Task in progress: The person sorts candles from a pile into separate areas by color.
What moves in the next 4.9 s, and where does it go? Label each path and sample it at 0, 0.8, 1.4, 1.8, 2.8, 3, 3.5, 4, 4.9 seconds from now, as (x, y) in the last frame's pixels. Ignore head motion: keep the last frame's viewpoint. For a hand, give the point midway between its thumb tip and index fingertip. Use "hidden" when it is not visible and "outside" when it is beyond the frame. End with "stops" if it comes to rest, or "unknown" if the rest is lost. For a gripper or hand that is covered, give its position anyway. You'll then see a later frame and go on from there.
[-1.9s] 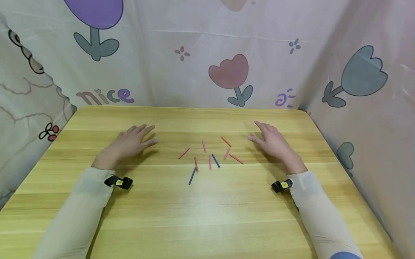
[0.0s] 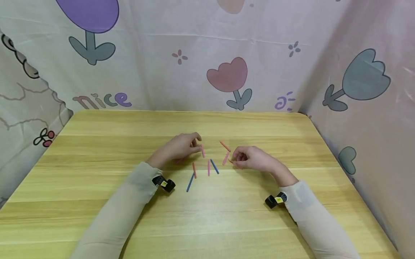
pink candle: (202, 151) (203, 150) (202, 151) (203, 152) (202, 151) (200, 149) (194, 147) (183, 147) (170, 151)
left hand: (197, 146) (201, 151) (197, 152) (197, 154) (197, 152) (195, 151) (192, 150) (180, 150) (164, 153)

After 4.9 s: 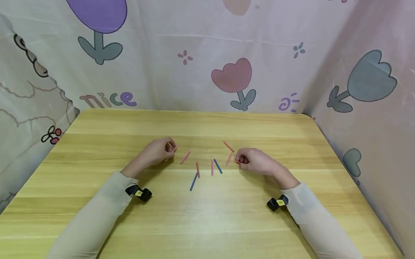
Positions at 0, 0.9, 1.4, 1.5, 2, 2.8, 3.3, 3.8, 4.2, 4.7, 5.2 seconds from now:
red candle: (239, 163) (240, 159) (241, 154) (242, 154) (247, 152) stops
left hand: (168, 152) (162, 153) (163, 152) (162, 151) (161, 151) (161, 151) (162, 151) (168, 151) (176, 154) (182, 157) (181, 158)
right hand: (235, 165) (235, 161) (238, 156) (238, 155) (245, 150) stops

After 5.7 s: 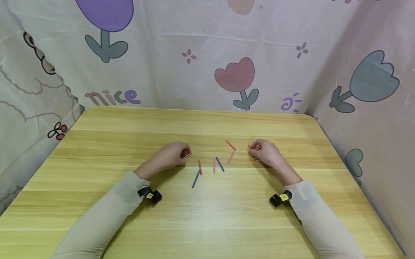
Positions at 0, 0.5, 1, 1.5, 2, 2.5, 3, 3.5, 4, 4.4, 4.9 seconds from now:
pink candle: (187, 156) (187, 156) (186, 151) (182, 147) (176, 146) (171, 146) stops
left hand: (182, 160) (182, 158) (182, 153) (177, 150) (172, 148) (166, 148) stops
right hand: (247, 151) (247, 151) (246, 151) (247, 147) (242, 142) (235, 137) (230, 138) (229, 140) (228, 143) (227, 144) (224, 145)

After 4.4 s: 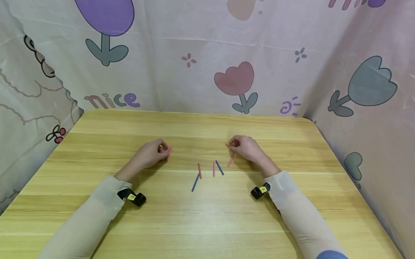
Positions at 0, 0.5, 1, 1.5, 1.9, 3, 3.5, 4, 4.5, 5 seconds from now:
red candle: (230, 147) (229, 147) (231, 147) (232, 147) (232, 146) (238, 143) (243, 144) (248, 147) (251, 150) (251, 153)
right hand: (226, 147) (224, 148) (226, 148) (228, 150) (228, 149) (234, 144) (238, 146) (244, 148) (250, 149) (249, 151)

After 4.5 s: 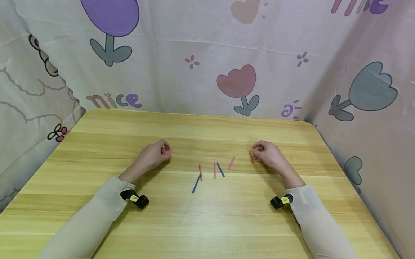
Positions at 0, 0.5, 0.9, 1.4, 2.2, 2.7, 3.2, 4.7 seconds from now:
left hand: (164, 153) (164, 153) (163, 153) (163, 153) (166, 152) (173, 157) (181, 165) (212, 170)

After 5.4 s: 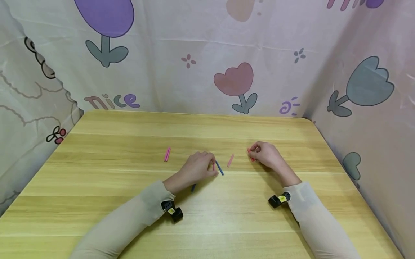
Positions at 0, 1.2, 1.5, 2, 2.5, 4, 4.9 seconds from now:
pink candle: (213, 168) (214, 168) (214, 170) (215, 171) (214, 172) (210, 161) (190, 154)
left hand: (211, 171) (208, 172) (207, 172) (208, 174) (207, 176) (205, 165) (186, 156)

